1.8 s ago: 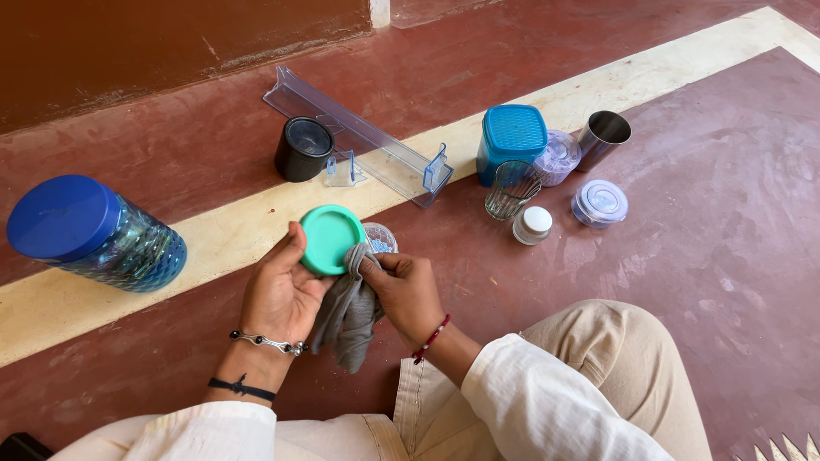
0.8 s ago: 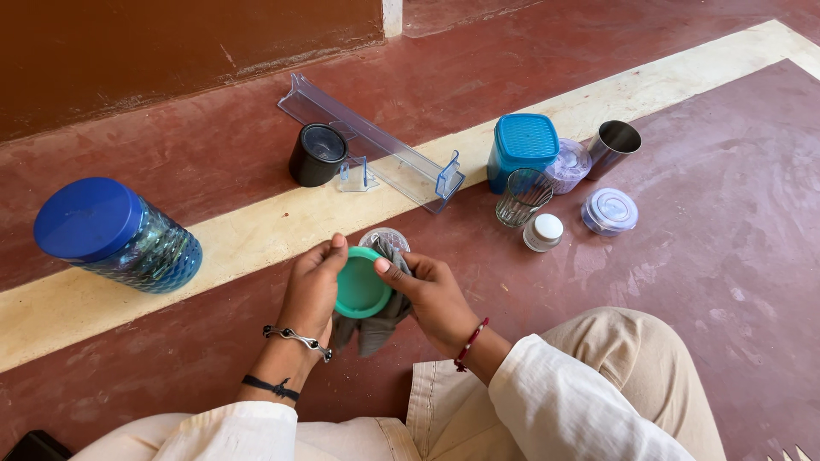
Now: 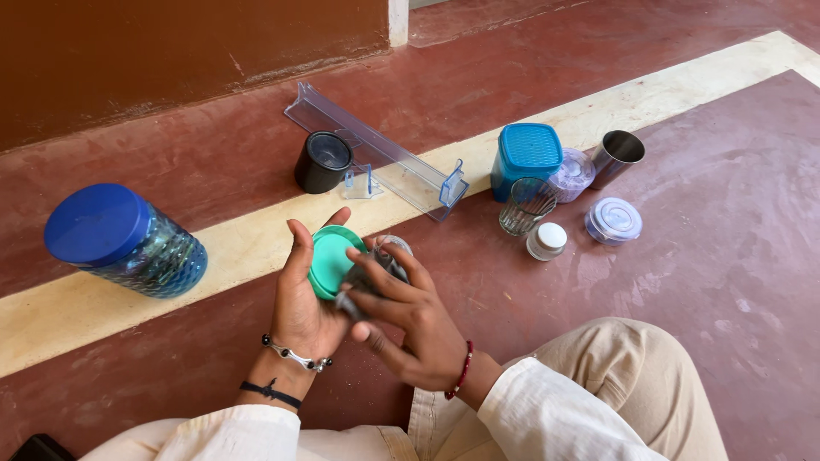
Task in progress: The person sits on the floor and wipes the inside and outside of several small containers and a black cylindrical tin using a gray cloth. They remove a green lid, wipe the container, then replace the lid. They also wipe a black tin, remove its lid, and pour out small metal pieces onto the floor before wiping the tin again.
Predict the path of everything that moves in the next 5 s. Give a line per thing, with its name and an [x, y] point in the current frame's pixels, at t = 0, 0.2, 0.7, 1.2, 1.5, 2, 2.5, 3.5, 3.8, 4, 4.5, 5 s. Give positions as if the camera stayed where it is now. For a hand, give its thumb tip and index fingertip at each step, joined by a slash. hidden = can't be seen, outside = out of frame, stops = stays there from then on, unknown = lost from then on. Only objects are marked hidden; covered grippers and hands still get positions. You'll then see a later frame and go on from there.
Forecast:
green round lid: [336, 261] [344, 261] [346, 271] [357, 274] [351, 270] [371, 278] [369, 288] [362, 278] [363, 277] [366, 278] [365, 278] [365, 286]
gray cloth: [363, 284] [368, 283] [363, 291] [372, 304] [376, 296] [409, 311] [394, 317] [384, 295] [388, 310] [389, 305] [389, 303] [387, 292]
left hand: [282, 220]/[349, 208] [284, 225]/[377, 224] [309, 226]/[374, 225] [328, 228]/[378, 220] [313, 231]/[368, 220] [345, 234]/[390, 226] [335, 236]/[399, 242] [322, 233]/[387, 227] [323, 235]/[394, 236] [330, 236]/[393, 242] [339, 233]/[388, 243] [346, 229]/[381, 237]
right hand: [351, 334]/[339, 290] [345, 327]/[324, 281] [346, 289]/[358, 237] [370, 275]/[380, 246] [375, 275]/[373, 246] [391, 250]/[402, 243] [384, 271]/[378, 263] [361, 265]/[366, 254] [362, 271]/[367, 259] [376, 248]/[387, 257] [381, 248]/[391, 251] [370, 268]/[374, 248]

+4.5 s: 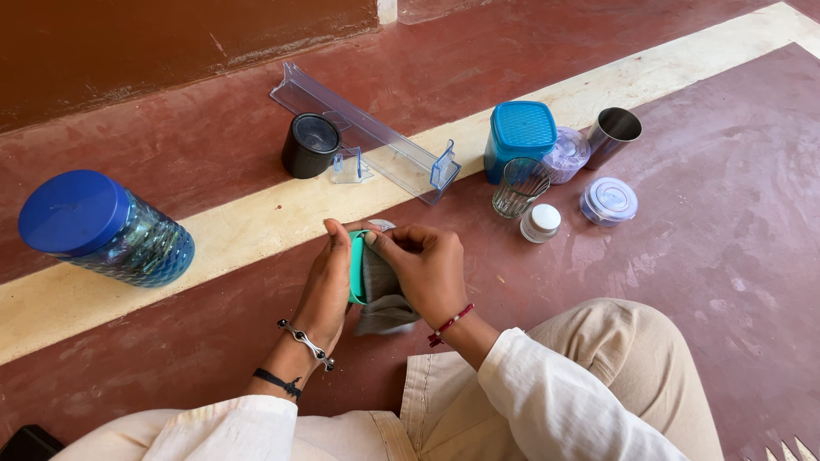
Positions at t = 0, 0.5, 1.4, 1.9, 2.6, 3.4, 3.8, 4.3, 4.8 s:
green round lid: [357, 266] [358, 275] [341, 273] [339, 271] [347, 254] [349, 265] [351, 274] [326, 274] [312, 294]
gray cloth: [383, 292] [380, 281] [355, 276] [362, 261] [369, 326] [407, 318] [396, 312] [377, 327] [378, 331]
left hand: [329, 220]/[382, 231] [336, 216]/[374, 224] [331, 220]/[368, 248] [329, 217]/[366, 244] [332, 222]/[362, 237] [328, 226]/[359, 217] [325, 227]/[367, 239] [292, 247]/[304, 252] [280, 266]/[287, 287]
right hand: [374, 236]/[385, 238] [362, 257]/[366, 236] [393, 278]/[367, 278] [390, 280]/[359, 264] [356, 304]/[351, 285] [395, 257]/[380, 256] [377, 289]/[367, 259] [359, 318]/[342, 285] [356, 348]/[325, 288]

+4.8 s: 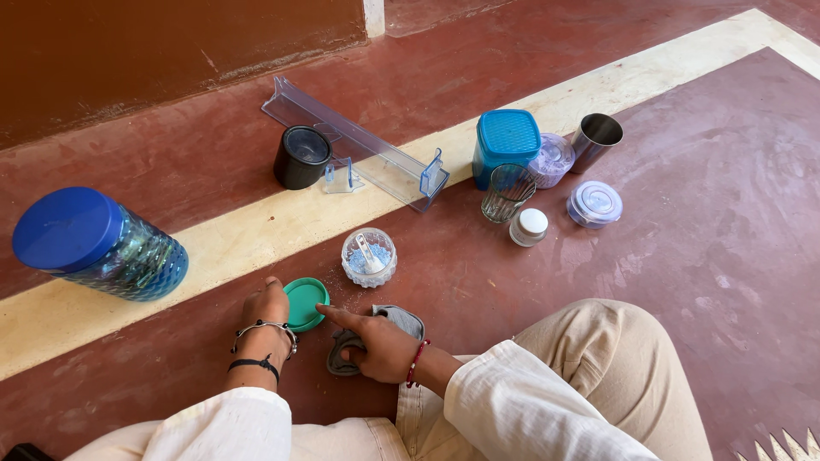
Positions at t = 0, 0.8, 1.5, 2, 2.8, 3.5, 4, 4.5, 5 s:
green round lid: [304, 305] [276, 290] [265, 271] stops
gray cloth: [369, 338] [352, 338] [340, 340] [406, 324] [407, 307] [400, 308] [396, 307] [411, 303] [403, 307]
left hand: [271, 278]/[279, 299] [197, 296]/[243, 285] [189, 282]/[219, 273] [292, 272]/[299, 271] [385, 274]/[356, 254] [392, 270]/[356, 271] [382, 270]/[353, 264] [393, 271]/[362, 266] [390, 274]/[360, 260]
right hand: [348, 356]/[316, 298] [332, 344]/[301, 293] [309, 315]/[292, 284] [397, 275]/[386, 277] [402, 265]/[400, 252] [394, 260]/[388, 242] [380, 268]/[379, 254] [395, 246]/[400, 242] [387, 258]/[395, 253]

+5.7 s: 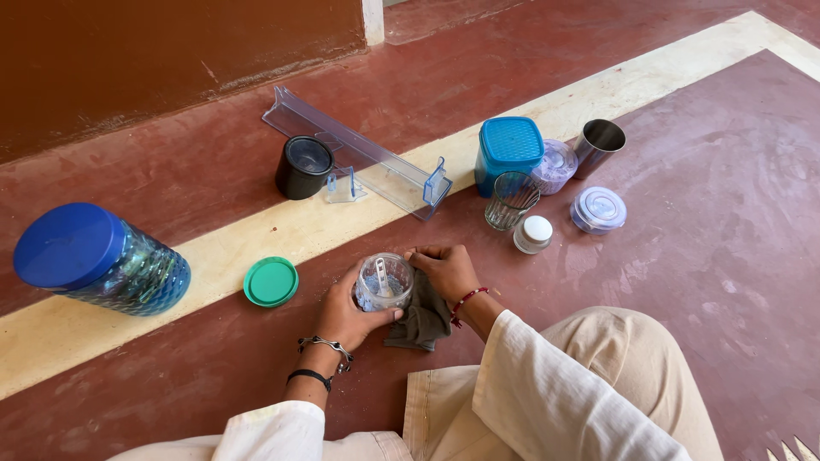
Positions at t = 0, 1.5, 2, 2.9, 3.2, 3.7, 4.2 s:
gray cloth: [419, 314] [397, 315] [423, 300] [384, 296] [388, 288] [393, 270] [386, 267]
small clear ribbed jar with scoop inside: [383, 283] [360, 272] [393, 279] [346, 256] [346, 256] stops
left hand: [399, 312]/[372, 260] [381, 298]/[352, 262] [395, 321]/[384, 247] [374, 281]/[345, 237] [367, 285]/[341, 236] [379, 288]/[341, 234] [377, 286]/[352, 235]
right hand: [407, 255]/[407, 256] [394, 276]/[393, 262] [420, 247]/[397, 248] [374, 274]/[371, 245] [373, 246]/[372, 228] [369, 215]/[358, 215] [386, 246]/[370, 218]

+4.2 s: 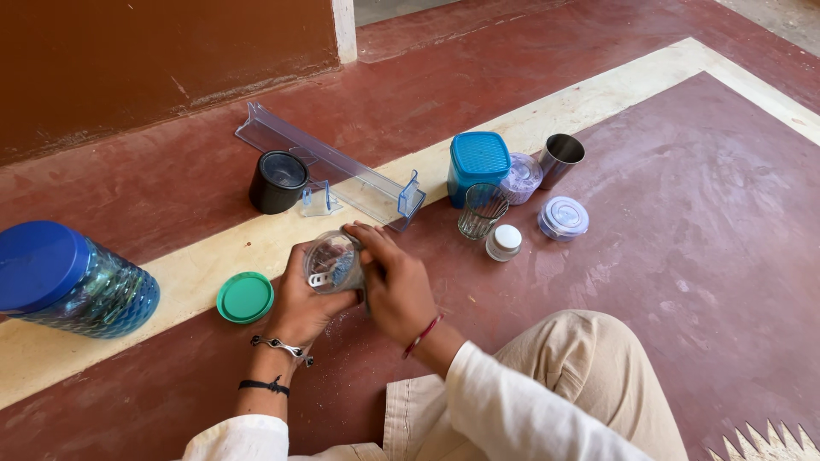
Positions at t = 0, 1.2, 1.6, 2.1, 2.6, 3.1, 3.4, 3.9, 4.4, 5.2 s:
green round lid: [245, 297] [245, 297] [245, 297] [245, 297] [245, 297] [245, 297] [245, 297] [245, 297] [244, 299] [351, 324]
gray cloth: [368, 275] [384, 321] [422, 318] [408, 286] [414, 279] [407, 303] [369, 343] [287, 358] [289, 357] [410, 346]
small clear ribbed jar with scoop inside: [333, 262] [365, 269] [374, 279] [364, 282] [373, 272] stops
left hand: [358, 295]/[333, 245] [384, 296]/[349, 236] [391, 313]/[362, 248] [381, 308]/[338, 256] [367, 305]/[339, 251] [357, 309]/[333, 259] [336, 291]/[326, 301] [211, 315]/[198, 299] [216, 302]/[231, 300] [336, 320]/[343, 320]
right hand: [367, 255]/[351, 228] [389, 239]/[362, 246] [397, 251]/[382, 275] [415, 285]/[395, 273] [410, 284]/[398, 265] [405, 297]/[405, 293] [353, 328]/[362, 331] [290, 335]/[266, 288] [281, 341]/[253, 313] [367, 345]/[370, 330]

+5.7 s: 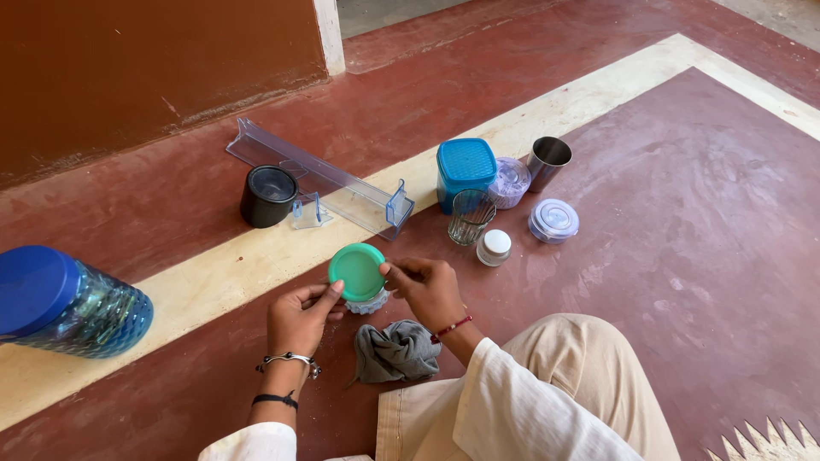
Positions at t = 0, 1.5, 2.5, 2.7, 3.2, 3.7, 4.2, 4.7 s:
green round lid: [357, 273] [361, 278] [371, 287] [368, 292] [373, 298] [360, 296] [362, 306] [371, 295]
small clear ribbed jar with scoop inside: [366, 295] [362, 292] [347, 289] [344, 296] [348, 301] [338, 304] [338, 314] [346, 300]
left hand: [339, 283]/[340, 289] [346, 280]/[343, 284] [333, 267]/[340, 264] [329, 266]/[343, 273] [332, 272]/[348, 278] [315, 273]/[342, 288] [326, 279]/[347, 304] [322, 274]/[341, 283]
right hand: [385, 266]/[386, 266] [372, 279]/[380, 255] [367, 326]/[355, 261] [375, 333]/[345, 277] [355, 310]/[370, 266] [348, 330]/[346, 256] [356, 346]/[357, 270] [363, 282]/[388, 311]

